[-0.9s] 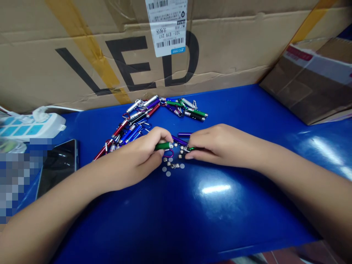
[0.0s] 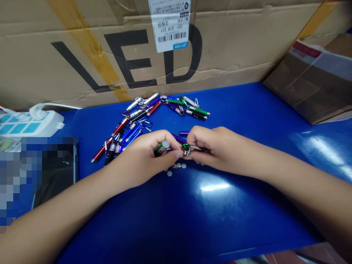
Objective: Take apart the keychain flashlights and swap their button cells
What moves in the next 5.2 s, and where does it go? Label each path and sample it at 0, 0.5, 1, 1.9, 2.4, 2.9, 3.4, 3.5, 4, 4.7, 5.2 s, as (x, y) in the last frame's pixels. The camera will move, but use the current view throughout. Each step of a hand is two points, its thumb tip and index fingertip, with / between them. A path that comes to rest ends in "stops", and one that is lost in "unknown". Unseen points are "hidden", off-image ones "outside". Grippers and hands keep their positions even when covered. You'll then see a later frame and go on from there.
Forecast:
green flashlight barrel: (162, 148) (161, 146) (156, 140) (168, 151) (169, 156) (161, 160) (145, 163) (149, 160) (145, 149) hidden hidden
green carabiner clip: (191, 147) (186, 146) (184, 136) (183, 138) (180, 146) (192, 162) (156, 170) (160, 168) (160, 163) stops
black flashlight: (197, 114) (197, 114) (197, 114) (197, 114) (197, 114) (197, 114) (197, 114) (197, 114) (196, 113) (185, 117) (193, 139)
black carabiner clip: hidden hidden hidden hidden hidden hidden hidden hidden hidden (164, 122) (169, 143)
left hand: (181, 151)/(176, 153) (181, 151)/(178, 150) (181, 142)/(172, 145) (166, 146)/(175, 138) (166, 150)/(175, 149) (185, 167)/(186, 162) (156, 171)/(156, 171) (157, 169)/(158, 169) (145, 150)/(152, 148) (165, 131)/(162, 109) (174, 145)/(180, 141)
right hand: (189, 155)/(196, 152) (186, 155)/(190, 150) (180, 150)/(182, 137) (186, 141)/(178, 140) (186, 142)/(175, 145) (187, 149)/(178, 154) (203, 151)/(201, 150) (204, 154)/(203, 154) (205, 116)/(204, 115) (194, 124)/(193, 123) (185, 147)/(181, 144)

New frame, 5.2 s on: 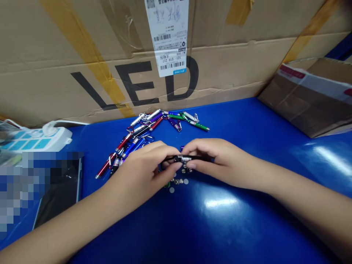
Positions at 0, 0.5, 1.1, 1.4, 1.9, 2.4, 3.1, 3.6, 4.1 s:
black flashlight: (194, 158) (199, 152) (188, 171) (190, 170) (193, 157) hidden hidden (207, 150) (200, 159)
black carabiner clip: (172, 159) (173, 151) (191, 170) (183, 159) (181, 156) (180, 161) (175, 158) (173, 165) (175, 169)
left hand: (176, 162)/(181, 158) (173, 155)/(179, 147) (184, 177)/(195, 161) (183, 166)/(184, 165) (181, 161)/(186, 155) (183, 165)/(174, 182) (173, 160)/(165, 170) (171, 168)/(160, 170) (173, 174)/(160, 175)
right hand: (187, 164)/(182, 160) (190, 153)/(187, 154) (187, 164)/(194, 176) (186, 163)/(194, 174) (188, 152)/(198, 163) (188, 154)/(197, 166) (181, 164)/(190, 168) (192, 151)/(199, 150) (194, 161)/(196, 156)

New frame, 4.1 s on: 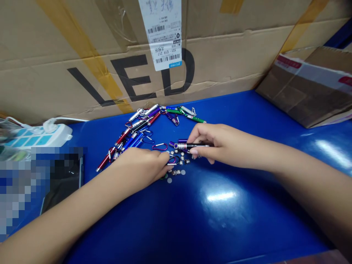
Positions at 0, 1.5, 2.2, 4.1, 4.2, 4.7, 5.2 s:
black flashlight: (193, 147) (183, 154) (182, 152) hidden (210, 159) (205, 164) (200, 170)
left hand: (170, 166)/(158, 167) (173, 153)/(164, 170) (172, 144)/(164, 163) (164, 158)/(156, 160) (163, 159)/(156, 160) (163, 164)/(154, 170) (176, 171)/(173, 167)
right hand: (190, 152)/(191, 147) (177, 158)/(189, 161) (176, 157)/(185, 159) unknown

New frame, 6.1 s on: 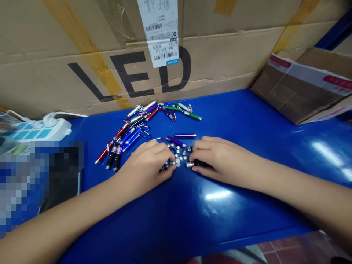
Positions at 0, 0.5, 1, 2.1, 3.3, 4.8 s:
black flashlight: (196, 164) (196, 160) (206, 156) (196, 158) hidden hidden
left hand: (173, 164)/(173, 163) (174, 163)/(178, 164) (183, 161)/(180, 157) (169, 181)/(174, 179) (166, 163)/(165, 161) (164, 157)/(163, 159)
right hand: (194, 166)/(193, 165) (195, 163)/(192, 162) (203, 159)/(202, 160) (189, 159)/(188, 161) (186, 158)/(183, 155) (180, 154)/(182, 159)

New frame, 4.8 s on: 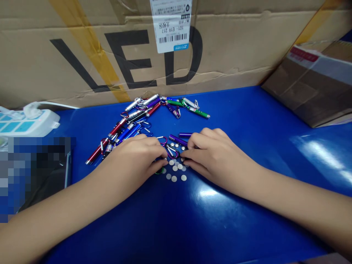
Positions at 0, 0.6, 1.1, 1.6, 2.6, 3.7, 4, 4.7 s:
purple flashlight barrel: (179, 140) (179, 140) (179, 140) (179, 140) (179, 140) hidden hidden (185, 131)
blue-violet flashlight barrel: (186, 135) (186, 135) (186, 135) (186, 135) (186, 135) (187, 132) (186, 132) (187, 128)
left hand: (167, 159)/(166, 160) (165, 160)/(167, 166) (167, 150)/(165, 152) (174, 142)/(172, 144) (171, 147)/(170, 151) (175, 143)/(177, 145) (175, 142)/(176, 144) (175, 145)/(175, 147)
right hand: (185, 157)/(187, 161) (191, 157)/(195, 165) (189, 151)/(191, 153) (189, 150)/(189, 152) (187, 150)/(184, 153) (183, 150)/(184, 145) (181, 149)/(183, 146) (187, 147)/(186, 149)

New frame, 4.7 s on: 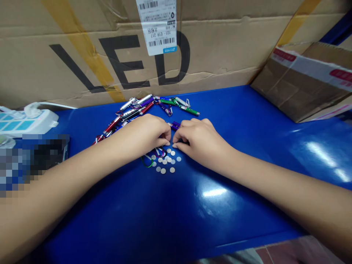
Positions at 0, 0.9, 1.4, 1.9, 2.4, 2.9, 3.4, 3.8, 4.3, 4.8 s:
black flashlight: hidden (202, 158) (196, 149) (196, 149) hidden hidden hidden hidden hidden hidden
small round silver end cap: hidden hidden hidden hidden hidden hidden (189, 142) (196, 129) (187, 139) (187, 142)
left hand: (165, 141)/(166, 143) (170, 153)/(170, 152) (171, 153)/(169, 153) (180, 155)/(179, 149) (185, 140)/(187, 137) (186, 144)/(189, 142) (177, 147)/(178, 146) (169, 150)/(171, 147) (177, 141)/(177, 139) (179, 142)/(185, 140)
right hand: (176, 142)/(176, 144) (206, 162)/(207, 161) (193, 154)/(192, 151) (194, 151)/(192, 149) (193, 147)/(191, 144) (193, 148)/(189, 147) (194, 148)/(189, 146) (195, 137)/(191, 135) (192, 144)/(185, 142) (191, 146)/(185, 143)

